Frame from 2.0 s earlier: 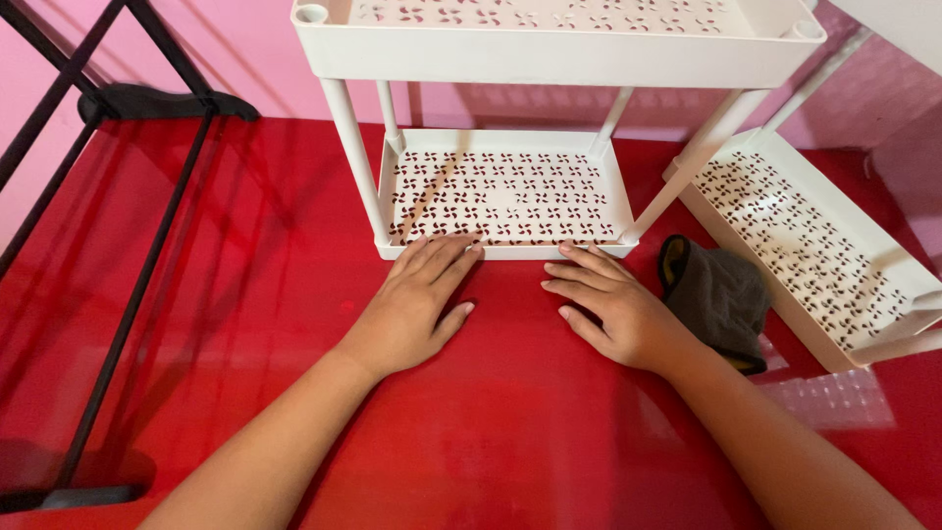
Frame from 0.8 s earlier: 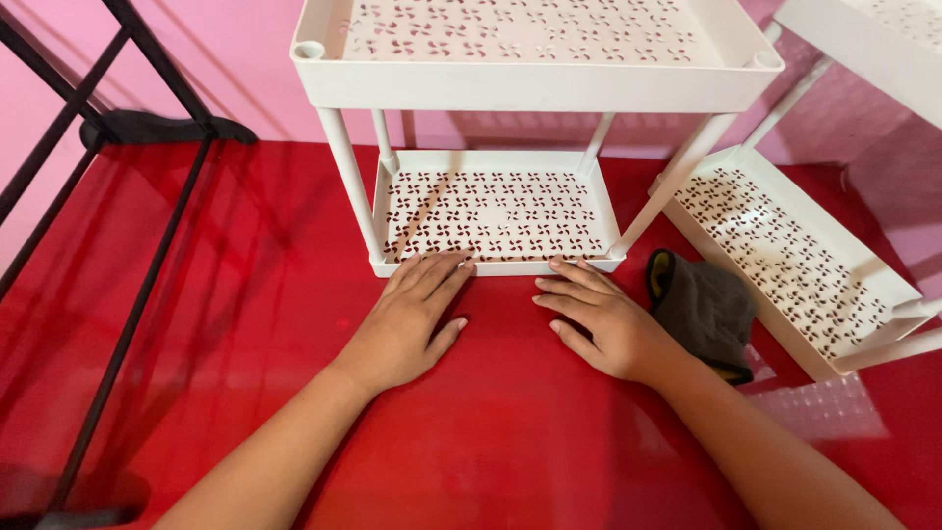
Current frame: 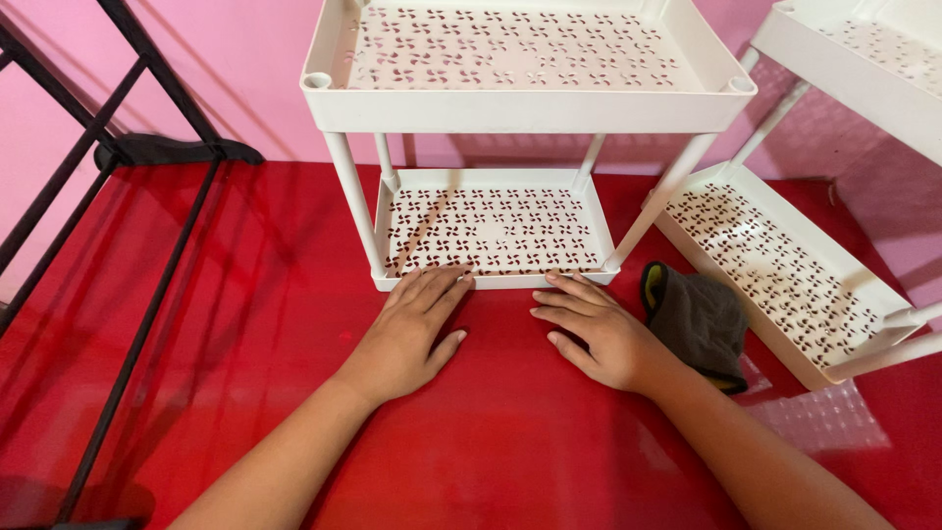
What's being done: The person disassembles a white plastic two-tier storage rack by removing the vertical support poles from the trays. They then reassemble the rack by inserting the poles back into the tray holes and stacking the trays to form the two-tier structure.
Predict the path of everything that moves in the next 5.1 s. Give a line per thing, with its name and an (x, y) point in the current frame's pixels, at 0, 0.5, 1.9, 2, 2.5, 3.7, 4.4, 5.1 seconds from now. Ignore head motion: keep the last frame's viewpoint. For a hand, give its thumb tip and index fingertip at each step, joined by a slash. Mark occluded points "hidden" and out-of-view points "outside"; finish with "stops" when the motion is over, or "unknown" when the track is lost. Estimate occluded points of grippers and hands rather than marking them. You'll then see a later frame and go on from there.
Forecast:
white perforated plastic tray: (523, 59) (523, 59) (523, 59) (535, 54) (465, 76) (345, 70) (375, 63) (385, 61)
white perforated plastic tray: (493, 228) (493, 228) (493, 228) (502, 234) (461, 264) (404, 296) (423, 290) (431, 292)
white plastic pole: (358, 202) (358, 202) (358, 202) (369, 209) (376, 294) (434, 309) (496, 299) (523, 281)
white plastic pole: (658, 202) (658, 202) (658, 202) (662, 206) (625, 173) (490, 116) hidden hidden
white plastic pole: (384, 156) (384, 156) (384, 156) (389, 158) (285, 189) (209, 267) (262, 260) (273, 267)
white plastic pole: (590, 159) (590, 159) (590, 159) (599, 161) (512, 160) hidden hidden hidden
left hand: (463, 333)/(467, 278) (461, 333)/(468, 277) (464, 331)/(467, 276) (465, 333)/(469, 278) (477, 363)/(468, 343) (413, 217)/(415, 152) (496, 210)/(512, 139) (495, 199)/(508, 126)
right hand: (551, 339)/(536, 315) (552, 338)/(537, 315) (559, 336)/(538, 291) (561, 337)/(538, 292) (570, 341)/(529, 304) (450, 251)/(432, 219) (515, 204)/(459, 180) (557, 215)/(504, 254)

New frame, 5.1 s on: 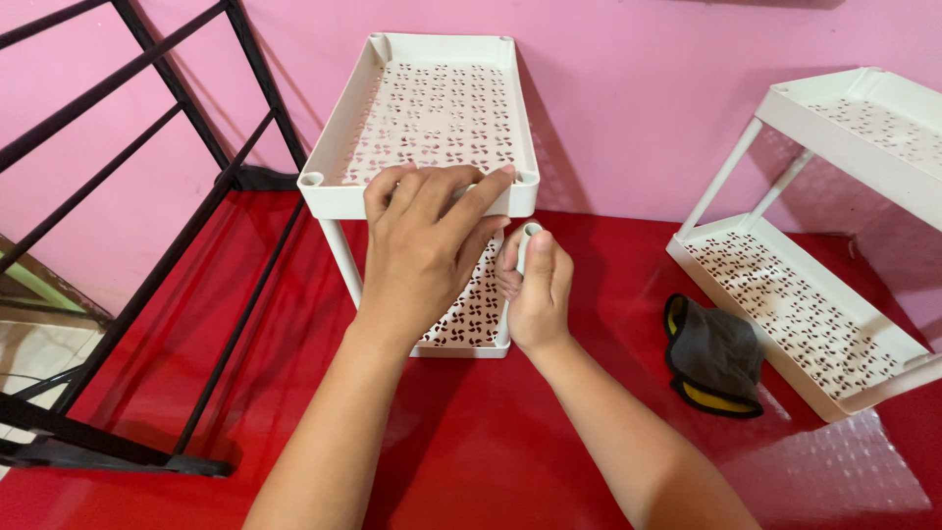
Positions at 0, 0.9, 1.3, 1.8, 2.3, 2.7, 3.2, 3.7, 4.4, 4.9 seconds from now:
white perforated plastic tray: (433, 125) (463, 141) (529, 154) (557, 149) (540, 154) (556, 126) (566, 116) stops
white perforated plastic tray: (453, 291) (456, 290) (506, 302) (526, 287) (519, 292) (525, 269) (534, 259) (538, 266) stops
white plastic pole: (517, 280) (557, 281) (641, 263) (697, 214) (654, 214) (625, 214) (626, 202) (626, 201) (624, 199) (615, 196)
white plastic pole: hidden hidden hidden hidden hidden hidden (450, 183) (446, 206) hidden hidden
white plastic pole: (343, 262) (388, 296) (501, 331) (555, 319) (581, 326) (656, 258) (671, 243) (685, 242) (686, 240) (685, 233)
white plastic pole: hidden hidden (401, 169) (411, 139) (382, 161) (402, 173) (424, 202) (434, 244) stops
left hand: (499, 220)/(506, 171) (418, 233)/(379, 157) (553, 265)/(504, 181) (478, 213)/(479, 140) (487, 216)/(486, 157) (495, 228)/(483, 140) (453, 202)/(403, 116) (438, 179)/(401, 133) (435, 179)/(450, 186) (436, 180)/(445, 195)
right hand: (549, 237)/(511, 267) (608, 198)/(561, 219) (709, 167)/(691, 161) (583, 277)/(600, 230) (605, 277)/(633, 257) (693, 187)/(705, 143) (733, 171)/(695, 176) (752, 163)/(710, 185) (755, 167)/(716, 194) (707, 157)/(757, 123)

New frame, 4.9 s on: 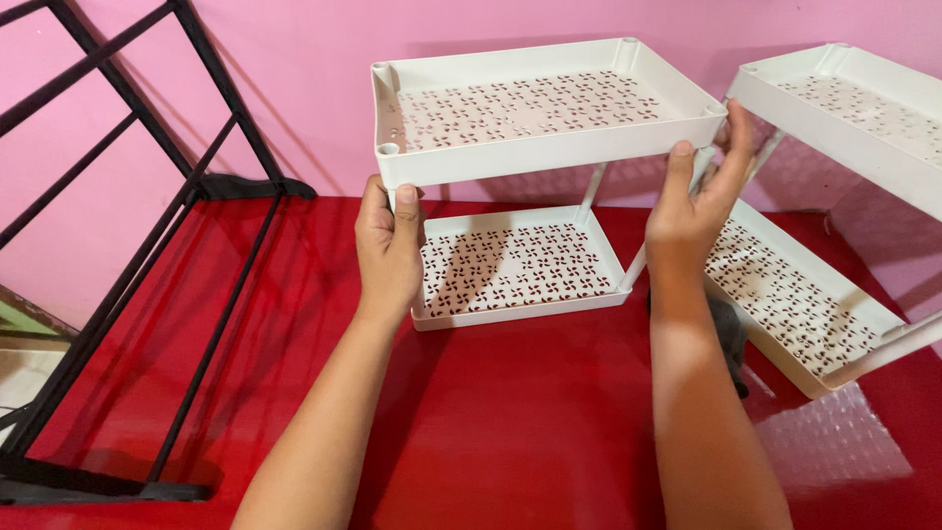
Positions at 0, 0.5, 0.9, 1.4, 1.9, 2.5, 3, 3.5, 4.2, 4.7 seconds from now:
white perforated plastic tray: (539, 112) (540, 114) (537, 115) (538, 114) (536, 125) (551, 143) (525, 154) (510, 159) (493, 170) (478, 186)
white perforated plastic tray: (515, 266) (515, 271) (511, 270) (510, 269) (514, 271) (520, 293) (502, 308) (498, 313) stops
white plastic pole: (593, 188) (587, 201) (584, 199) (589, 182) (583, 192) hidden hidden hidden (548, 127) (548, 127)
white plastic pole: hidden hidden hidden hidden (394, 162) (404, 181) (384, 225) (371, 233) (368, 192) (368, 192)
white plastic pole: (665, 221) (675, 208) (671, 206) (670, 199) (677, 190) (686, 199) (669, 175) (659, 170) (659, 186) (659, 186)
white plastic pole: (408, 250) (408, 254) (403, 255) (401, 256) (414, 253) (484, 302) (497, 330) (495, 341) stops
left hand: (408, 184)/(419, 198) (412, 185)/(421, 196) (410, 184)/(423, 198) (408, 196)/(429, 212) (432, 208)/(425, 217) (404, 197)/(381, 166) (388, 183)/(398, 181) (374, 189)/(376, 179) (414, 183)/(361, 121) (417, 211)/(425, 173)
right hand: (683, 143)/(730, 107) (558, 181)/(580, 122) (559, 191)/(577, 125) (579, 185)/(585, 126) (570, 189)/(583, 134) (526, 233)/(530, 212) (531, 250)/(537, 235) (528, 255)/(535, 236) (514, 235)/(533, 184) (493, 262)/(495, 196)

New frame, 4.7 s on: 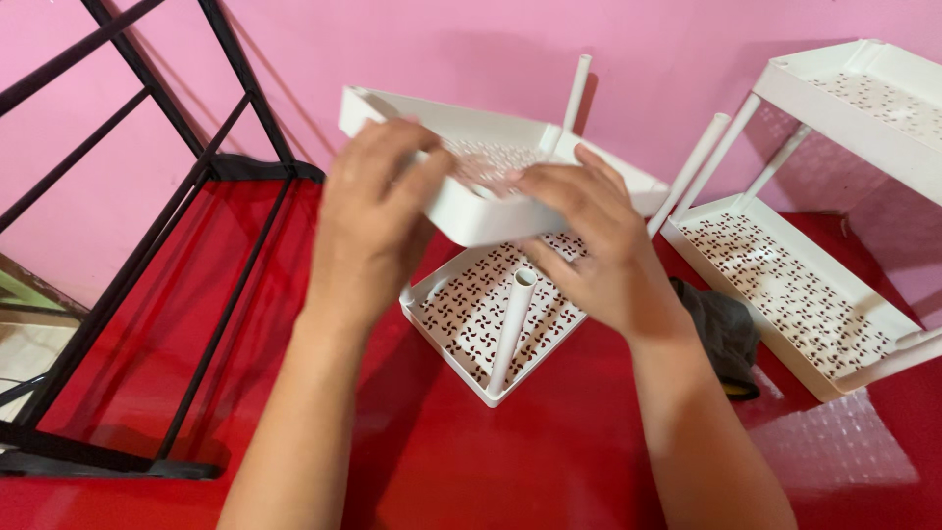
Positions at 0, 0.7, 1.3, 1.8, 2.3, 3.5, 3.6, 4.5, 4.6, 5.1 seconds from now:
white perforated plastic tray: (493, 169) (477, 82) (490, 171) (498, 222) (509, 230) (504, 223) stops
white perforated plastic tray: (508, 306) (538, 311) (562, 342) (552, 354) (548, 367) (550, 359) (549, 359) (553, 338) stops
white plastic pole: (574, 106) (601, 145) (651, 179) (648, 191) (660, 207) (652, 210) (661, 212) (681, 205) stops
white plastic pole: (405, 291) (418, 236) (435, 252) (415, 259) (408, 253) (417, 240) (430, 236) (451, 214) stops
white plastic pole: (684, 180) (706, 225) (768, 270) (771, 293) (769, 328) (776, 302) (774, 322) (763, 347) (760, 345) (754, 360)
white plastic pole: (511, 333) (532, 349) (523, 399) (487, 426) (447, 423) (454, 391) (468, 389) (450, 352) stops
left hand: (430, 193)/(440, 153) (348, 144)/(300, 102) (386, 206)/(372, 207) (410, 238)/(408, 215) (435, 283)/(429, 226) (442, 299)/(434, 279) (452, 303)/(438, 283) (448, 310)/(430, 263) stops
right hand: (506, 249)/(512, 180) (578, 331)/(575, 325) (582, 378)/(572, 360) (556, 399)/(552, 382) (532, 412)/(531, 399) (680, 309)/(686, 310) (595, 333)/(597, 318) (437, 291)/(445, 262) stops

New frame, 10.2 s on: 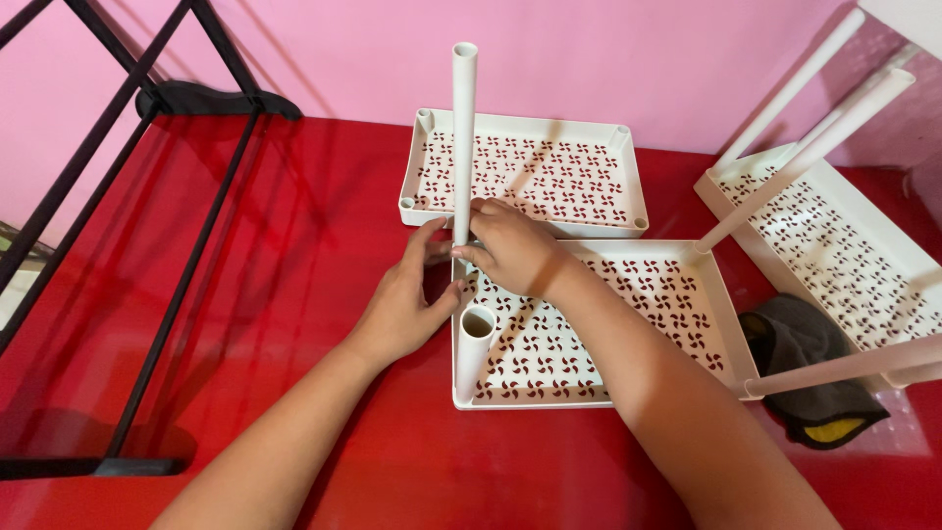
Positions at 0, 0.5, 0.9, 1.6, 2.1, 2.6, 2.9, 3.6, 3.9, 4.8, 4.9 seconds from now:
white plastic pole: (462, 147) (524, 119) (475, 118) (511, 149) stops
left hand: (462, 284)/(441, 216) (461, 285)/(440, 220) (461, 285)/(441, 219) (462, 288)/(448, 222) (459, 286)/(458, 243) stops
right hand: (452, 252)/(454, 226) (464, 228)/(463, 213) (544, 197)/(543, 178) (482, 290)/(466, 281) (461, 433)/(467, 398) (449, 417)/(476, 388) (454, 416)/(476, 384) (447, 417)/(475, 390) (451, 414)/(476, 387) stops

